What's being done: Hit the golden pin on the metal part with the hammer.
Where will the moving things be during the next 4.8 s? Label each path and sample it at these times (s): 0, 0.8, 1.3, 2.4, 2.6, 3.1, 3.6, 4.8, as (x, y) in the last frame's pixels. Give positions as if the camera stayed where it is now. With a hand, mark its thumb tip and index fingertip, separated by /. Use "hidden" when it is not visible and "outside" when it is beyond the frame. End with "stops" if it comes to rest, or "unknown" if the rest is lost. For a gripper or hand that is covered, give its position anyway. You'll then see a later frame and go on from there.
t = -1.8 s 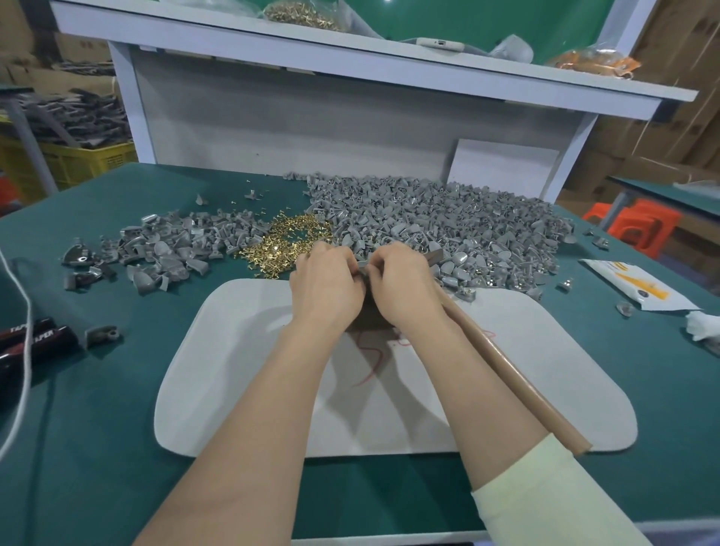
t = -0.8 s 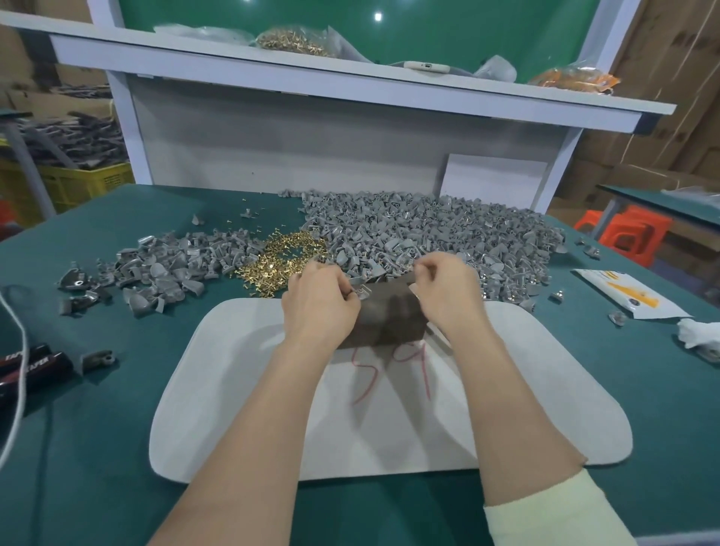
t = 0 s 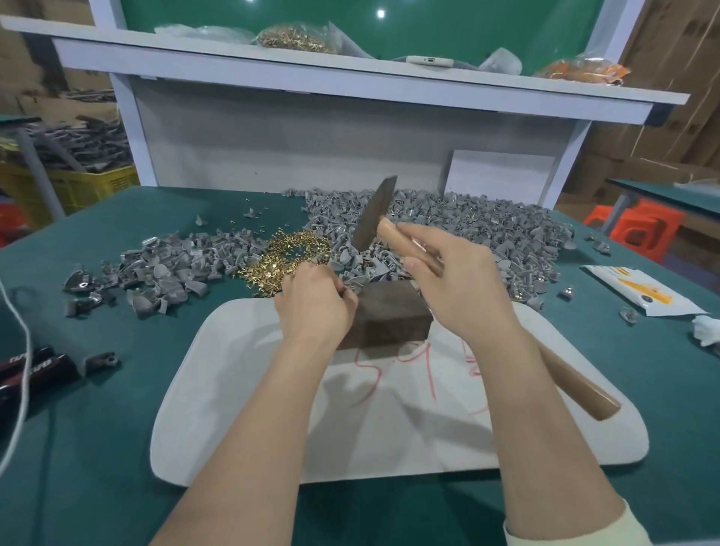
hammer with wooden handle: (472, 295) (469, 300) (456, 330) (467, 319) (474, 312) (484, 308) (470, 324) (455, 348)
small gray metal part: (352, 289) (352, 290) (371, 291) (362, 289) (356, 287) (354, 289) (374, 294) (377, 292)
left hand: (345, 284)/(343, 289) (344, 286)/(342, 299) (371, 294)/(368, 303) (354, 287)/(352, 292) (348, 286)/(345, 291) (345, 286)/(341, 296) (363, 295)/(362, 299) (379, 295)/(373, 307)
right hand: (409, 255)/(397, 219) (414, 247)/(398, 199) (375, 281)/(372, 269) (407, 266)/(390, 230) (399, 265)/(389, 228) (402, 259)/(385, 221) (412, 270)/(385, 256) (384, 284)/(377, 286)

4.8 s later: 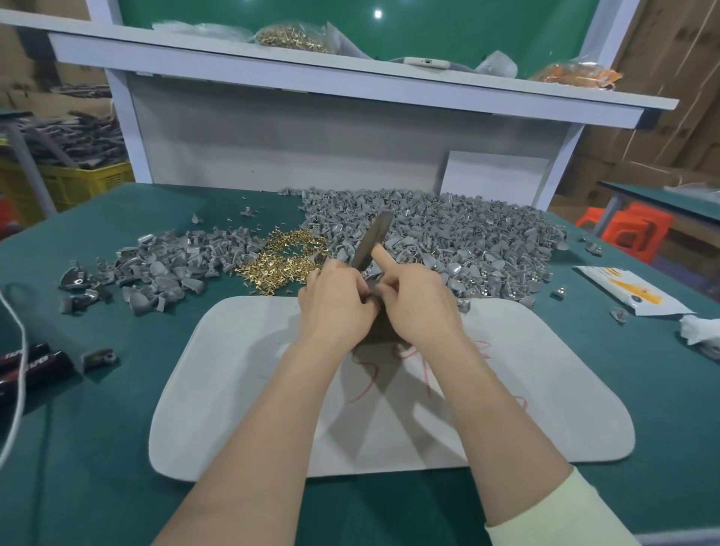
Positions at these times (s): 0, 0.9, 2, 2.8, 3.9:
hammer with wooden handle: (450, 343) (452, 342) (452, 347) (485, 308) (489, 327)
small gray metal part: (374, 289) (373, 290) (373, 288) (355, 286) (357, 288)
left hand: (375, 292)/(369, 304) (371, 291)/(369, 295) (370, 292)/(368, 298) (349, 285)/(346, 291) (343, 286)/(347, 297)
right hand: (381, 281)/(373, 283) (381, 282)/(373, 286) (379, 284)/(374, 289) (405, 262)/(389, 229) (432, 259)/(429, 240)

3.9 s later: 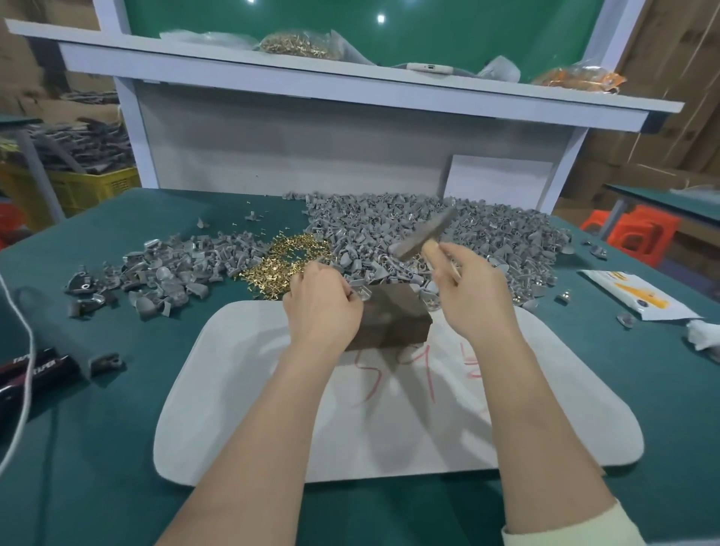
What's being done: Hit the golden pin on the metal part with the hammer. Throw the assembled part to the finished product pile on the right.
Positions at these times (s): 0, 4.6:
hammer with wooden handle: (495, 332) (504, 369)
left hand: (348, 290)/(352, 301) (291, 242)/(295, 234)
right hand: (438, 264)/(435, 245) (295, 218)/(301, 241)

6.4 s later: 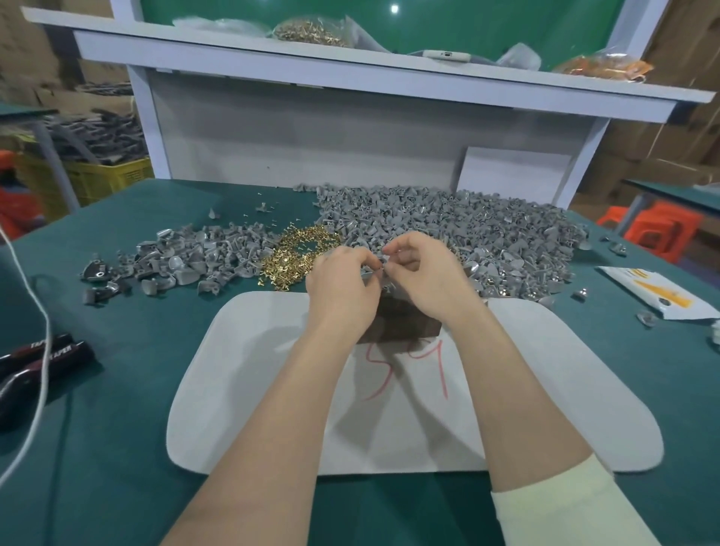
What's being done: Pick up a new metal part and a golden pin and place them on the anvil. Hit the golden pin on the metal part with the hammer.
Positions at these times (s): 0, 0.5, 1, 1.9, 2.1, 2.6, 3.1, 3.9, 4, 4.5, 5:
hammer with wooden handle: (516, 367) (516, 367) (516, 367) (516, 367) (516, 367) (520, 350) (491, 296) (497, 309) (500, 320) (496, 316) (507, 360)
small gray metal part: (380, 263) (382, 271) (378, 284) (379, 281) (379, 287) (382, 289) (363, 284) (362, 283) (363, 288) (360, 283) (373, 285)
left hand: (374, 265)/(380, 262) (378, 266)/(375, 262) (372, 282)/(377, 280) (370, 281)/(375, 281) (378, 288)/(377, 294) (371, 288)/(374, 295) (357, 281)/(357, 288) (355, 280)/(353, 291) (356, 283)/(351, 290) (354, 281)/(353, 290) (364, 278)/(366, 281)
right hand: (386, 262)/(382, 252) (390, 263)/(388, 271) (387, 278)/(383, 282) (389, 273)/(384, 276) (381, 279)/(380, 287) (454, 288)/(463, 305) (424, 255)/(411, 211) (413, 264)/(399, 222) (409, 284)/(390, 248) (421, 271)/(408, 231) (447, 290)/(444, 283)

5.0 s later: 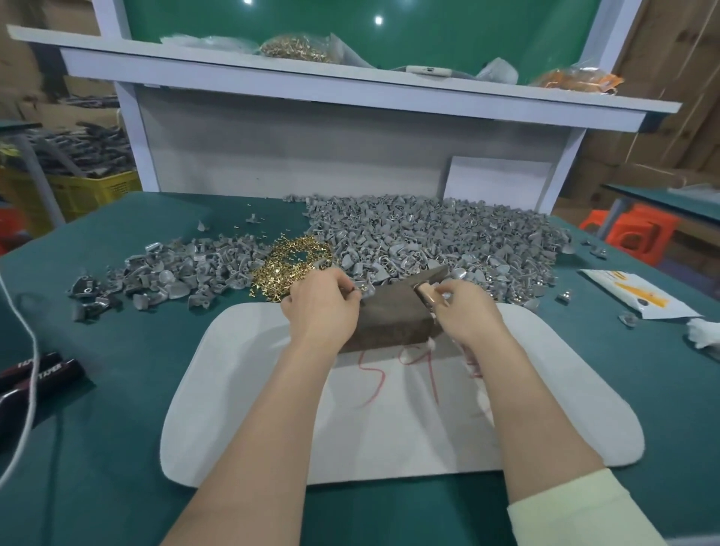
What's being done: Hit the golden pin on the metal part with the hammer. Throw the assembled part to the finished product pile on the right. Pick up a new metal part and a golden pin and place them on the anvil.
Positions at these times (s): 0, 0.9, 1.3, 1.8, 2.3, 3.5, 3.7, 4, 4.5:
hammer with wooden handle: (495, 362) (498, 372) (498, 372) (498, 372) (498, 372) (483, 333) (485, 329) (484, 333) (488, 338)
small gray metal part: (363, 293) (357, 284) (356, 285) (359, 287) (357, 283) (344, 284) stops
left hand: (355, 286)/(357, 289) (353, 283)/(351, 286) (349, 282)/(349, 287) (352, 285)/(353, 287) (350, 279)/(352, 291) (335, 287)/(341, 279) (337, 285)/(343, 279) (336, 286)/(340, 279) (340, 287)/(346, 286)
right hand: (435, 296)/(433, 289) (366, 279)/(363, 283) (365, 281)/(363, 285) (365, 282)/(357, 281) (364, 277)/(361, 279) (396, 282)/(386, 245) (394, 280)/(380, 247) (391, 287)/(374, 253) (392, 279)/(367, 260)

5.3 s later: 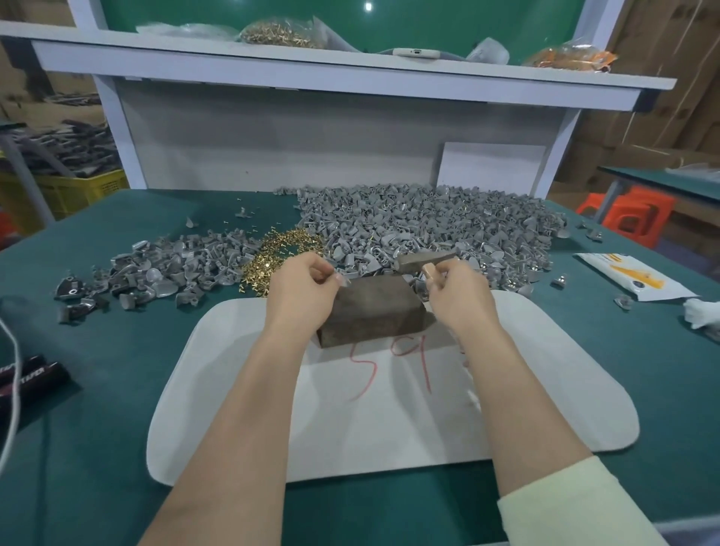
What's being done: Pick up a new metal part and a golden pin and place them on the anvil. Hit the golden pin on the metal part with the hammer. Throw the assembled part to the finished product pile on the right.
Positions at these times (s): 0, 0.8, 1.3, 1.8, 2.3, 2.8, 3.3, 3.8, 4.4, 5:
hammer with wooden handle: (495, 351) (475, 342) (475, 342) (475, 342) (475, 342) (475, 342) (475, 342) hidden hidden hidden
small gray metal part: (341, 278) (306, 222) hidden hidden hidden hidden hidden hidden hidden hidden
small gray metal part: hidden hidden hidden (307, 235) (235, 222) (240, 222) (298, 221) (373, 287) (368, 265) (369, 282)
left hand: (339, 271)/(335, 271) (291, 225)/(294, 211) (248, 197)/(248, 175) (306, 238)/(305, 234) (240, 230)/(232, 227) (241, 225)/(233, 226) (292, 223)/(289, 221) (370, 282)/(368, 277) (365, 262)/(367, 263) (364, 281)/(367, 280)
right hand: (433, 273)/(434, 274) (313, 244)/(319, 211) unknown

